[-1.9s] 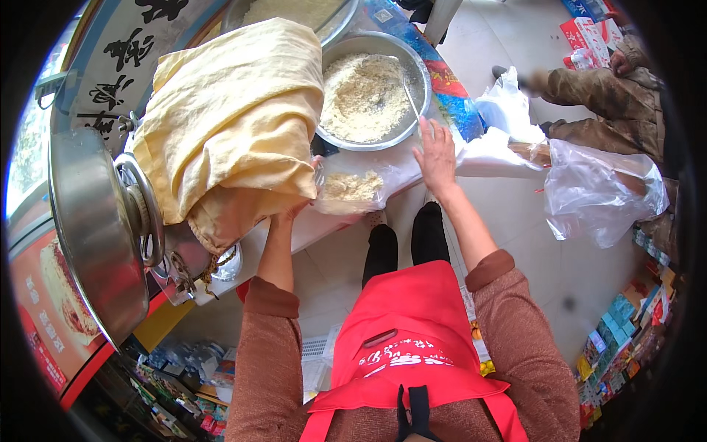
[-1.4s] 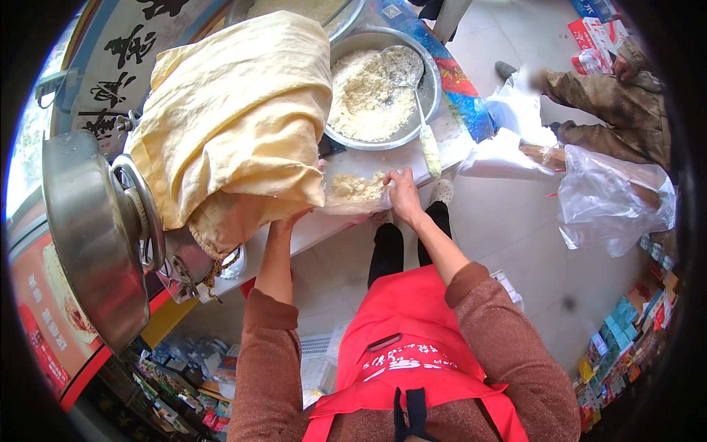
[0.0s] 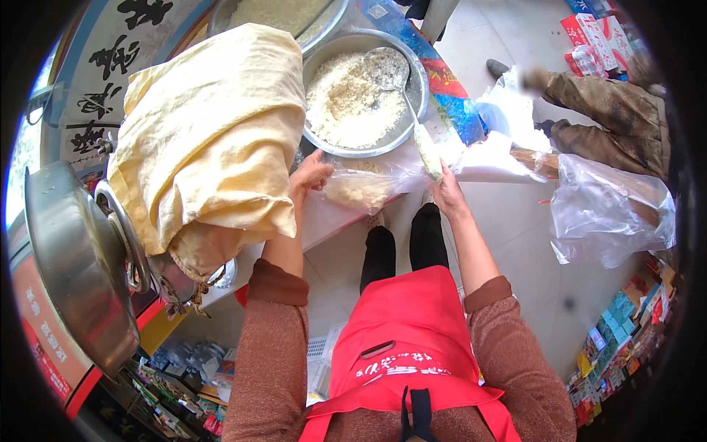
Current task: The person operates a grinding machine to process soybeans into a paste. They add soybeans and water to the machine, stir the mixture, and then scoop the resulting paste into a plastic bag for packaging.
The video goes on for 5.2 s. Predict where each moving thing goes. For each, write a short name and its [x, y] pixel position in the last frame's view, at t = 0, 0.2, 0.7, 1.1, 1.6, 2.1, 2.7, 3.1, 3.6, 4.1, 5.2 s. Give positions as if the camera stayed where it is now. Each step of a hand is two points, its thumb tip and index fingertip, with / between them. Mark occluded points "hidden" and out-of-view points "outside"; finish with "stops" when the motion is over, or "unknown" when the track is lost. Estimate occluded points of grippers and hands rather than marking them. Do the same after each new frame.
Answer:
metal skimmer ladle with pale green handle: [410, 107] [409, 109] [386, 75] [396, 116] [385, 147] [390, 155] [374, 209] [371, 128] [415, 125] [384, 147] [387, 141]
left hand: [330, 171]/[327, 150] [321, 172]/[319, 147] [317, 172]/[312, 145] [316, 173]/[314, 148] [315, 175]/[312, 151] [314, 176]/[310, 150] [308, 185]/[305, 159] [310, 179]/[313, 155] [317, 174]/[319, 152] [316, 174]/[318, 151] [315, 181]/[315, 156]
right hand: [435, 163]/[428, 151] [443, 151]/[429, 139] [412, 116]/[405, 92] [436, 157]/[422, 131] [407, 169]/[398, 161] [422, 188]/[409, 170] [415, 246]/[400, 224] [406, 176]/[390, 150] [449, 178]/[436, 150] [403, 175]/[401, 157] [416, 164]/[408, 158]

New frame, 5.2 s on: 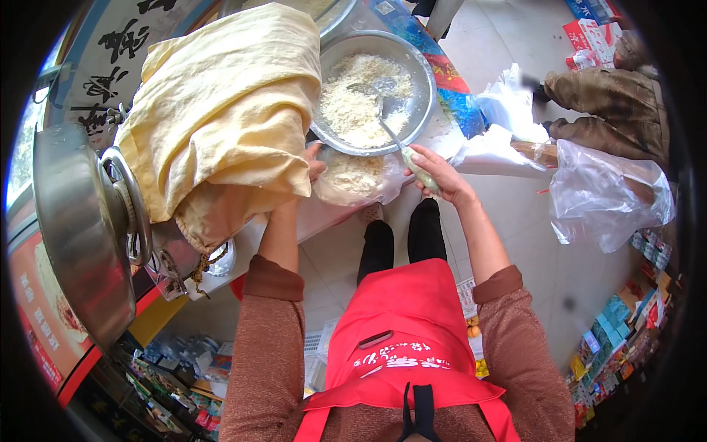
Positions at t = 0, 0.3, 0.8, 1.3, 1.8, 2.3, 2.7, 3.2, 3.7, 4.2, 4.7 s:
metal skimmer ladle with pale green handle: [390, 133] [394, 134] [379, 200] [404, 73] [392, 133] [381, 181] [411, 133] [393, 146] [385, 147] [381, 200] [377, 87]
left hand: [318, 169]/[318, 146] [318, 166]/[318, 143] [312, 169]/[313, 144] [310, 162]/[307, 136] [313, 165]/[315, 140] stops
right hand: [419, 154]/[410, 148] [421, 163]/[412, 146] [415, 244]/[405, 220] [421, 124]/[419, 97] [422, 158]/[413, 144] [416, 230]/[406, 199] [439, 200]/[434, 170] [418, 176]/[411, 162] [414, 182]/[407, 165] [416, 243]/[406, 216] [395, 131]/[394, 108]

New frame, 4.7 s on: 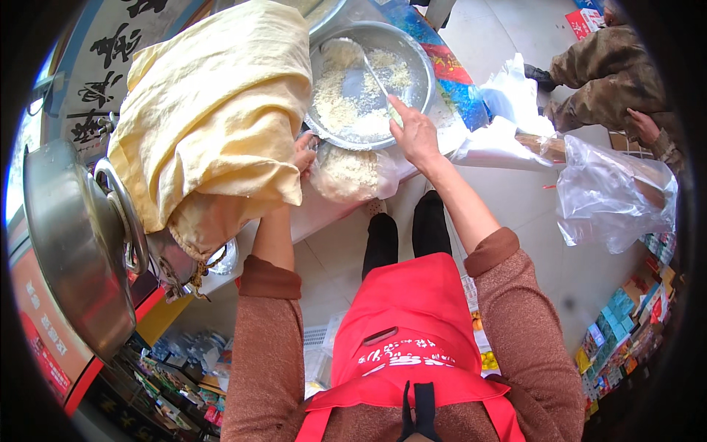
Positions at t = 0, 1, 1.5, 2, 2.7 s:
metal skimmer ladle with pale green handle: [376, 80] [393, 162] [426, 106] [383, 157] [382, 126]
right hand: [395, 125]/[393, 100] [444, 209]/[425, 183] [443, 152]/[443, 126] [413, 205]/[408, 177] [408, 162]/[405, 138]

